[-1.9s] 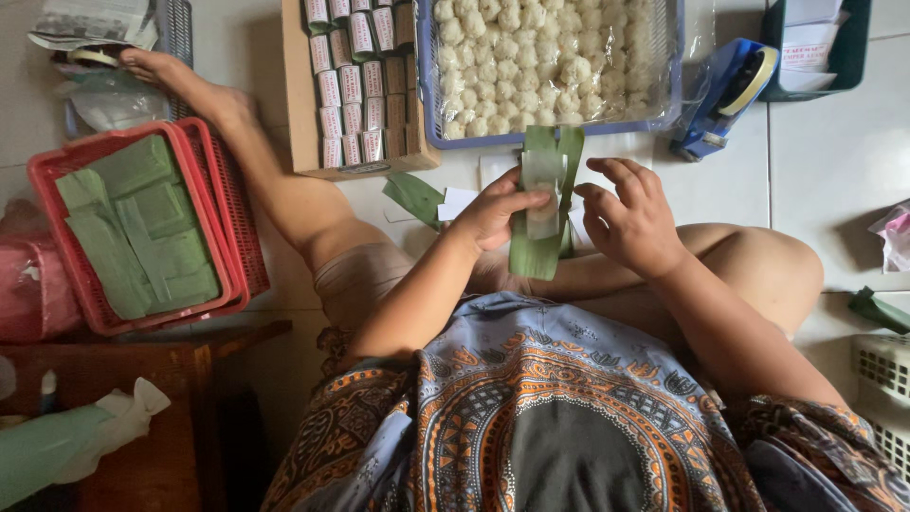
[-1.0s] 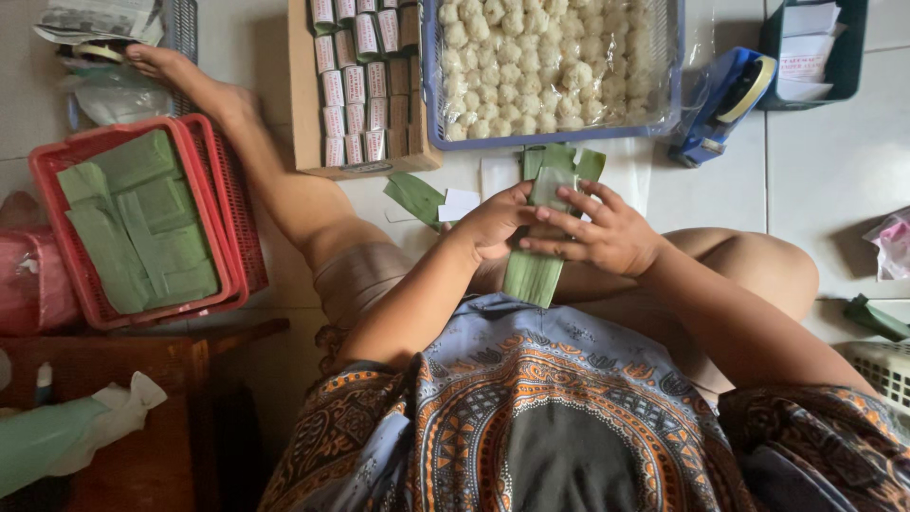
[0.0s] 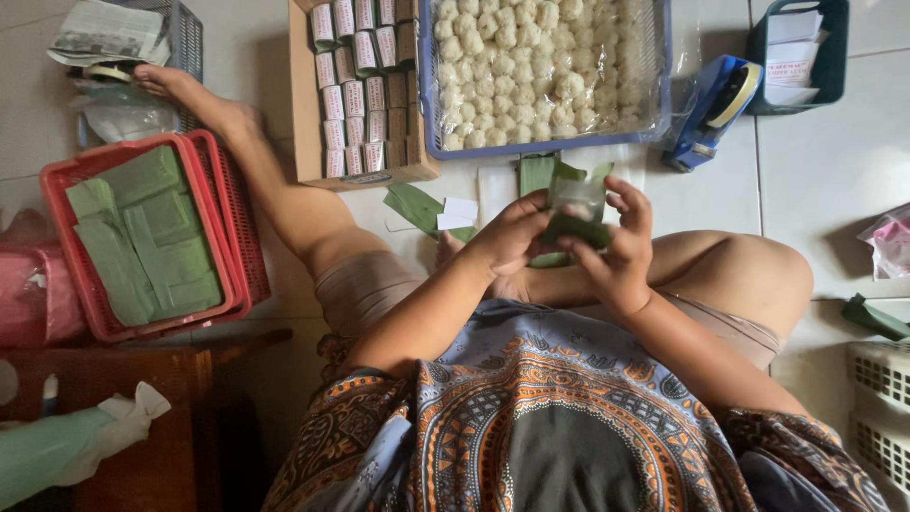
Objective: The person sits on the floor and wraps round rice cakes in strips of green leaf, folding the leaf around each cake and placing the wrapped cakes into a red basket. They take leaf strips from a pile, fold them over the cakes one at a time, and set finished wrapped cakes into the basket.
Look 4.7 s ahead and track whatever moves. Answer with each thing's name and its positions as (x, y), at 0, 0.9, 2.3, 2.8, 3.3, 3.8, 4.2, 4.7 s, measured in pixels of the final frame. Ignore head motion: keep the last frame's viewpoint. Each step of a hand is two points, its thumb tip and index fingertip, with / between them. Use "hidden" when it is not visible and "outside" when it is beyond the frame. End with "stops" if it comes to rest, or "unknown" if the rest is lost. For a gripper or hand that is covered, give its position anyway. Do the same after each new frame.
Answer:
green leaf strip wrapper: (574, 216) (574, 213) (556, 209) (566, 208) (566, 208) (559, 201) (556, 206) (552, 204)
narrow clear plastic strip: (498, 188) (498, 188) (498, 188) (498, 188) (498, 188) (542, 201) (553, 198) (555, 197)
left hand: (555, 210)/(570, 199) (571, 227)/(570, 206) (541, 224)/(549, 184) (503, 197)/(480, 175) (492, 184)/(484, 181) (554, 207)/(548, 195) (543, 208)/(544, 191) (547, 210)/(533, 187)
right hand: (565, 241)/(576, 222) (590, 229)/(585, 218) (565, 217)/(560, 195) (576, 207)/(565, 198) (575, 206)/(567, 198) (568, 202)/(556, 196) (562, 207)/(550, 195) (574, 197)/(554, 195)

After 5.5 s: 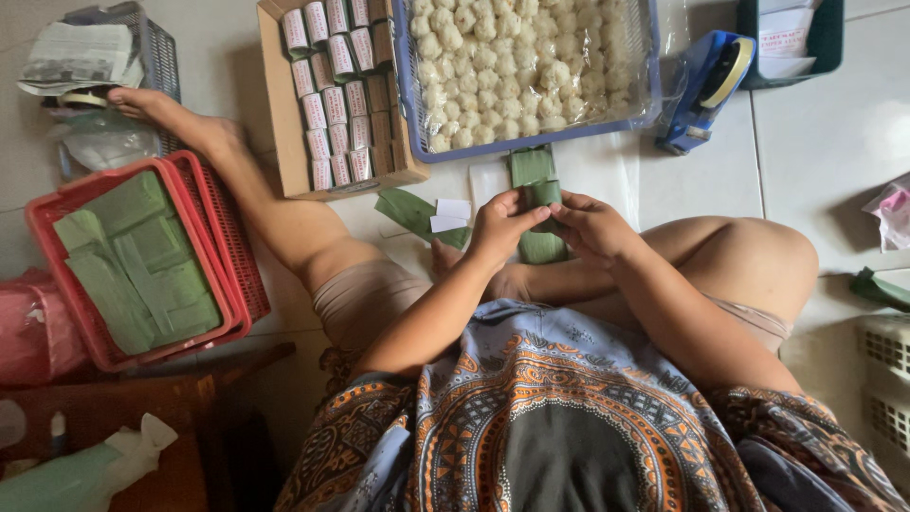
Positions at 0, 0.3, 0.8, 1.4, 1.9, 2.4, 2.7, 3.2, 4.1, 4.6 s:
green leaf strip wrapper: (545, 198) (524, 192) (489, 186) (508, 196) (527, 195) (524, 196) (523, 196) (525, 199) (550, 221) (538, 215)
white label with red print: hidden hidden hidden (568, 202) (545, 190) (532, 195) (528, 194) (528, 197) (554, 225) hidden
narrow clear plastic strip: (542, 198) (505, 187) (499, 176) hidden hidden hidden hidden hidden hidden hidden
left hand: (544, 211)/(544, 192) (530, 204)/(508, 169) (487, 194)/(457, 170) (503, 202)/(476, 168) (522, 204)/(490, 161) (526, 203)/(490, 157) (526, 203)/(490, 158) (528, 205)/(493, 163) (544, 215)/(537, 201) (534, 212)/(537, 202)
right hand: (558, 205)/(537, 196) (550, 193)/(532, 188) (583, 213)/(584, 217) (579, 198)/(575, 196) (555, 186)/(561, 186) (546, 198)/(551, 192) (541, 201)/(549, 195) (541, 210)/(549, 203) (592, 190)/(583, 153) (548, 217)/(546, 199)

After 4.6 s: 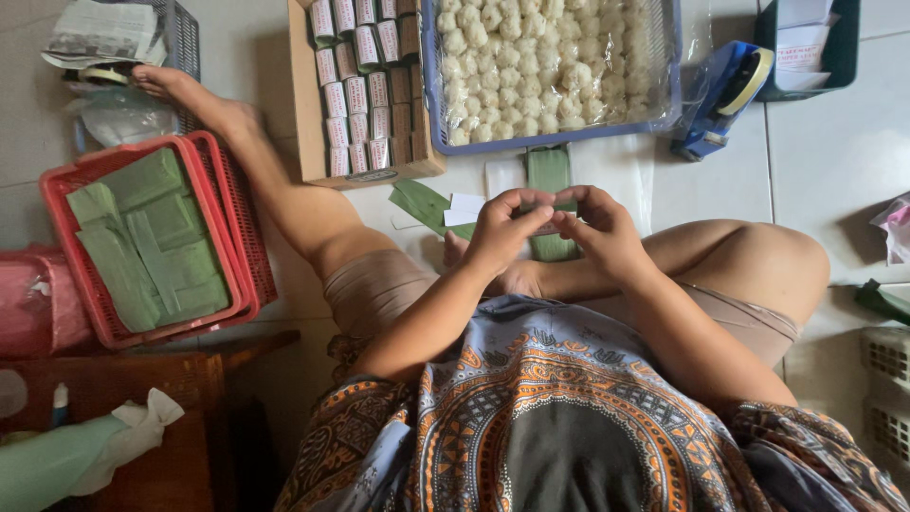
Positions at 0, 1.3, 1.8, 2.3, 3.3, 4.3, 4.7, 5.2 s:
green leaf strip wrapper: (552, 213) (552, 218) (543, 221) (537, 203) (551, 199) (561, 204) (554, 193) (546, 191)
left hand: (547, 211)/(550, 201) (548, 228)/(544, 202) (536, 229)/(531, 207) (530, 211)/(524, 191) (543, 205)/(538, 188) (563, 214)/(549, 192) (548, 216)/(541, 201) (540, 214)/(538, 207)
right hand: (562, 216)/(560, 199) (575, 236)/(573, 209) (706, 126)/(710, 125) (695, 148)/(699, 149) (693, 140)/(702, 142) (594, 197)/(630, 146) (605, 212)/(633, 162) (567, 208)/(589, 163)

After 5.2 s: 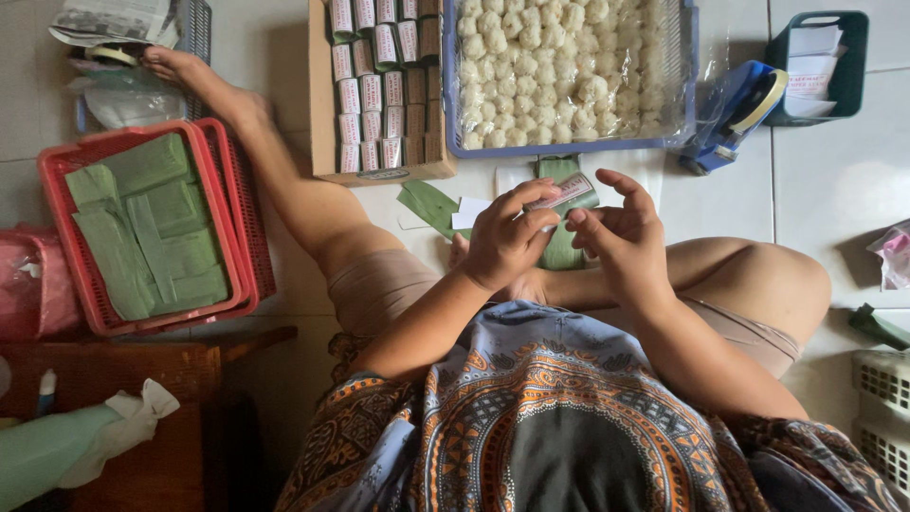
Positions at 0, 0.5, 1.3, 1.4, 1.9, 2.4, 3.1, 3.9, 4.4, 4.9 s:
green leaf strip wrapper: (564, 199) (568, 229) (561, 238) (556, 234) (528, 224) (359, 58) (362, 49) stops
white label with red print: (564, 189) (563, 206) (561, 232) (554, 230) (428, 118) (360, 58) (362, 48) stops
translucent plastic sheet: hidden hidden hidden hidden hidden (621, 198) (621, 198) (631, 168) (631, 53) (543, 120)
left hand: (551, 222)/(552, 215) (556, 235)/(553, 194) (552, 280)/(547, 220) (547, 273)/(541, 219) (534, 261)/(539, 192) (386, 63)/(344, 53) (392, 121)/(380, 113) (495, 204)/(487, 187) (511, 225)/(504, 208) (506, 210)/(491, 182)
right hand: (578, 217)/(602, 175) (577, 254)/(578, 199) (573, 267)/(565, 219) (571, 267)/(566, 217) (552, 260)/(555, 184) (564, 250)/(563, 211) (617, 212)/(647, 209) (633, 178)/(628, 181) (599, 93)/(592, 73) (557, 134)/(534, 126)

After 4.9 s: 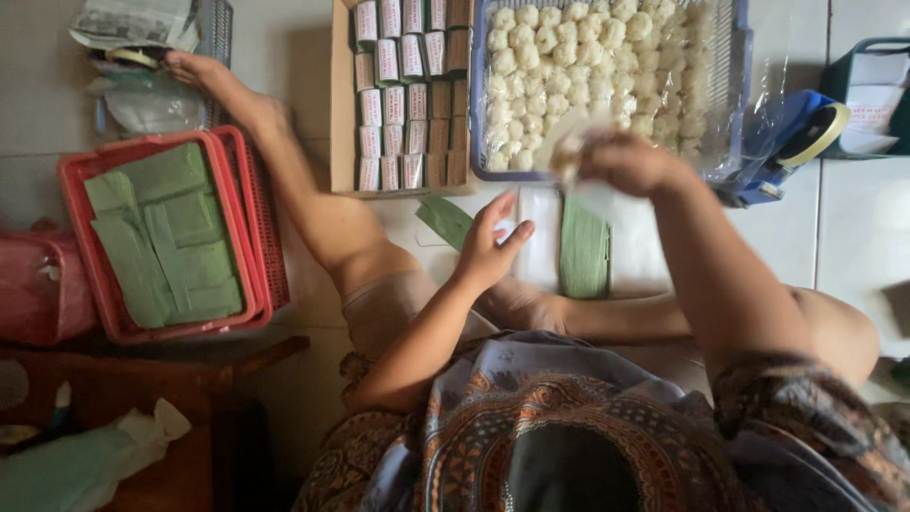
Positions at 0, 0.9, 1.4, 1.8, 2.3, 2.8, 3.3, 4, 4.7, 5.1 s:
translucent plastic sheet: (576, 154) (566, 281) (569, 275) (574, 268) (572, 264) (583, 271) (597, 253) (588, 271) (603, 255) (636, 228)
round white rice cake: (567, 154) (561, 248) (564, 241) (574, 236) (568, 220) (583, 252) (594, 250) (594, 261) (592, 239) (623, 216)
left hand: (528, 230)/(512, 200) (546, 222)/(574, 213) (541, 216)/(571, 207) (555, 224)/(575, 206) (560, 227)/(568, 189) (559, 239)/(588, 227) (588, 254)/(592, 225) (585, 248)/(587, 242) (558, 205)/(575, 220) (581, 236)/(544, 220)
right hand: (586, 156)/(562, 145) (569, 252)/(576, 225) (573, 268)/(568, 233) (576, 262)/(585, 227) (605, 305)/(584, 290) (610, 230)/(619, 207) (616, 223)/(625, 218) (603, 245)/(601, 242) (597, 256)/(602, 234) (634, 223)/(626, 216)

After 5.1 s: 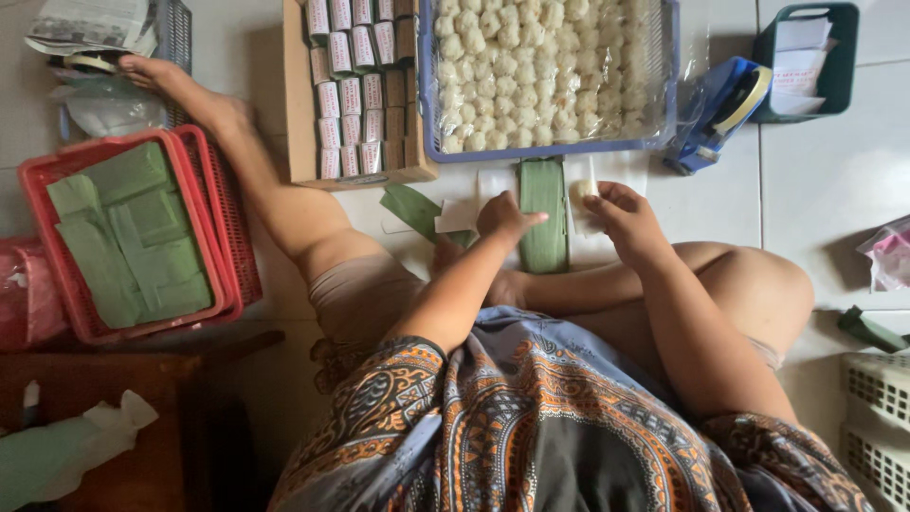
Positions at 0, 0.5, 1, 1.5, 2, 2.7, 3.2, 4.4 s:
translucent plastic sheet: (583, 196) (579, 193) (576, 193) (560, 200) (545, 200) (532, 209) (542, 212) hidden
round white rice cake: (583, 193) (578, 193) (574, 193) (561, 201) (548, 203) (532, 213) hidden hidden
green leaf strip wrapper: (543, 215) (543, 215) (548, 216) (547, 215) (540, 225) (518, 239) (518, 250) (542, 242)
left hand: (547, 217)/(512, 204) (533, 209)/(513, 195) (534, 205)/(520, 208) (533, 210)/(532, 199) (522, 199)/(541, 194) (529, 207)/(540, 196) (531, 217)/(541, 205) (552, 233)/(553, 223)
right hand: (593, 199)/(587, 193) (583, 196)/(579, 188) (581, 199)/(576, 190) (572, 207)/(563, 192) (555, 214)/(558, 199) (577, 224)/(561, 191) (549, 251)/(516, 241) (573, 237)/(580, 223)

